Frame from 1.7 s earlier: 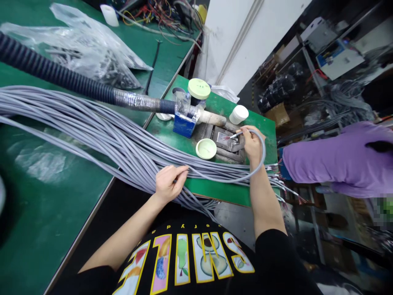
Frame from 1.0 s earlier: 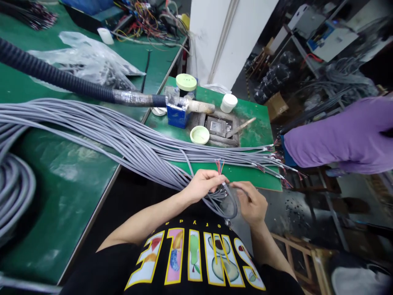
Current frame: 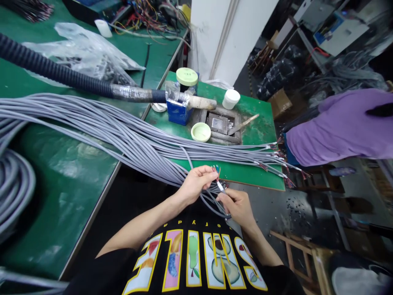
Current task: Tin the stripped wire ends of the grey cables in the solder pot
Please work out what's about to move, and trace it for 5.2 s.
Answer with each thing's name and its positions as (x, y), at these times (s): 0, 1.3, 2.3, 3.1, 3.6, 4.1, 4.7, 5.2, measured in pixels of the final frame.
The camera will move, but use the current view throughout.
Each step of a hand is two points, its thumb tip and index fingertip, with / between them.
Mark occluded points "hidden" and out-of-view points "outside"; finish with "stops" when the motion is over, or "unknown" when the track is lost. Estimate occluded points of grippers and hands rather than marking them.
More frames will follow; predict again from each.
grey cable with stripped wire ends: (223, 195) (223, 190) (209, 189) (236, 171) (233, 165) (241, 158) (242, 156) (241, 154)
left hand: (219, 173)/(214, 177) (222, 171)/(223, 178) (202, 162)/(198, 163) (196, 159)/(196, 155) (199, 163)/(200, 161) stops
right hand: (219, 193)/(217, 203) (221, 182)/(217, 196) (198, 174)/(198, 185) (213, 135)/(212, 139) (201, 132)/(204, 137) (216, 122)/(219, 127) (222, 123)/(223, 126) (224, 123)/(227, 130)

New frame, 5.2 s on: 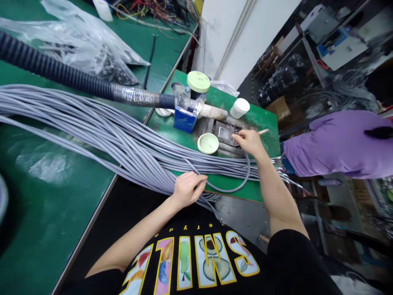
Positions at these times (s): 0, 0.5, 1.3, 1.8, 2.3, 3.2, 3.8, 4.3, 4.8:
grey cable with stripped wire ends: (248, 170) (256, 200) hidden hidden hidden hidden hidden hidden hidden
grey cable with stripped wire ends: hidden hidden (218, 215) (244, 188) (234, 207) (233, 201) (234, 202) (230, 199) (229, 198)
left hand: (205, 182)/(208, 179) (225, 193)/(228, 189) (213, 173)/(212, 170) (216, 187)/(216, 184) (236, 198)/(235, 199) (227, 179)/(223, 177) (226, 181)/(222, 182) (222, 179)/(219, 177) (223, 175)/(218, 175)
right hand: (233, 136)/(235, 142) (257, 170)/(252, 164) (227, 218)/(220, 216) (280, 187)/(274, 184) (232, 214)/(222, 215) (232, 195)/(227, 206) (234, 195)/(227, 206) (229, 194)/(224, 205) (227, 193)/(222, 203)

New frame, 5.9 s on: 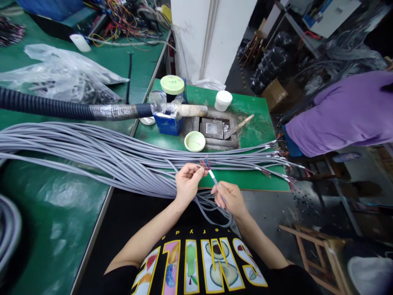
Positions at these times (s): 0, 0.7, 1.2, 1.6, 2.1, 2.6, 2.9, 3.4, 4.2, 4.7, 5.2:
grey cable with stripped wire ends: (219, 191) (226, 196) (232, 198) (239, 173) (237, 171) (247, 155) (246, 154) (246, 155) (242, 161) (246, 153) (246, 163)
left hand: (203, 167)/(200, 171) (215, 173)/(213, 175) (206, 166)/(206, 165) (194, 171)/(196, 170) stops
right hand: (217, 185)/(212, 194) (220, 174)/(215, 174) (208, 158)/(207, 163) (197, 140)/(201, 144) (195, 142)/(199, 143) (217, 127)/(219, 130) (217, 127)/(219, 129) (211, 127)/(216, 132) (204, 132)/(207, 135) (220, 127)/(223, 129) (216, 132)/(225, 138)

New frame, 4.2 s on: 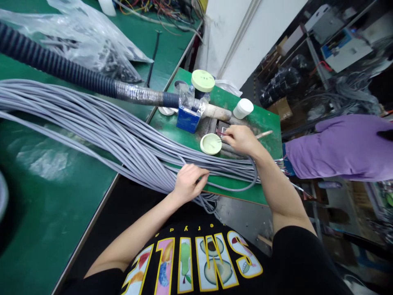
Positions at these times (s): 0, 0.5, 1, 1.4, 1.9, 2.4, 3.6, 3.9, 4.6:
grey cable with stripped wire ends: (255, 174) (255, 165) (262, 178) (258, 215) (257, 222) (250, 213) (239, 213) (236, 211) (233, 206)
left hand: (207, 175)/(209, 175) (206, 175)/(209, 174) (208, 174)/(210, 174) (233, 175)/(229, 170) (235, 184)/(238, 183) (226, 175)/(226, 169) (236, 189)/(234, 191) (234, 188)/(230, 191) (225, 178)/(225, 182)
right hand: (223, 136)/(224, 140) (236, 134)/(237, 137) (237, 140)/(244, 148) (232, 169)/(234, 180) (241, 184)/(232, 172) (238, 186)/(230, 172) (231, 177)/(233, 179) (230, 173)/(232, 181) (228, 191)/(221, 185)

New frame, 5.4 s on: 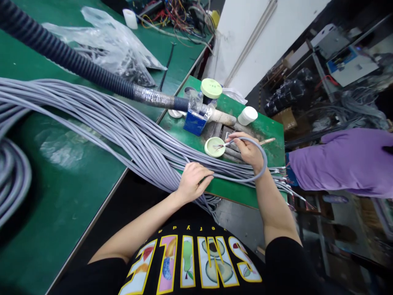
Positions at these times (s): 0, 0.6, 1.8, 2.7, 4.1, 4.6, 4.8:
grey cable with stripped wire ends: (264, 160) (258, 156) (261, 147) (284, 163) (268, 215) (266, 216) (264, 220)
left hand: (212, 177)/(214, 175) (211, 177)/(214, 175) (210, 177)/(214, 175) (211, 177)/(214, 175) (241, 176)/(238, 187) (245, 184)/(241, 196) (242, 186)/(241, 195)
right hand: (234, 138)/(229, 136) (226, 140)/(221, 138) (246, 127)/(243, 127) (262, 144)/(257, 140) (253, 197)/(248, 189) (251, 201)/(247, 193) (250, 205)/(247, 198)

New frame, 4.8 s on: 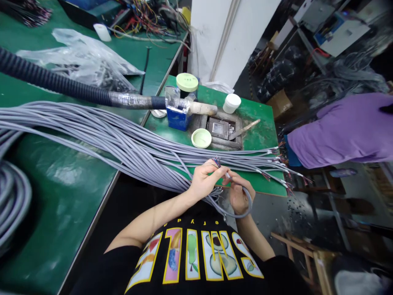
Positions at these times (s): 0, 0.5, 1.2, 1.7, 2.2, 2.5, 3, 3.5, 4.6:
grey cable with stripped wire ends: (249, 197) (253, 217) (254, 215) (229, 165) hidden hidden hidden hidden hidden
grey cable with stripped wire ends: hidden hidden hidden hidden (226, 201) (228, 196) (266, 205) (244, 197) (244, 207)
left hand: (225, 168)/(227, 178) (241, 185)/(240, 191) (236, 190)/(238, 191) (218, 171)/(220, 164) (224, 166)/(224, 167) (233, 178)/(230, 179) (234, 172)/(234, 160) (245, 179)/(239, 182) (238, 175)/(236, 176)
right hand: (237, 186)/(233, 179) (245, 207)/(246, 199) (248, 203)/(247, 196) (226, 209)/(220, 205) (228, 195)/(223, 190) (234, 192)/(227, 185) (280, 187)/(272, 184) (239, 198)/(234, 195) (237, 181)/(232, 190)

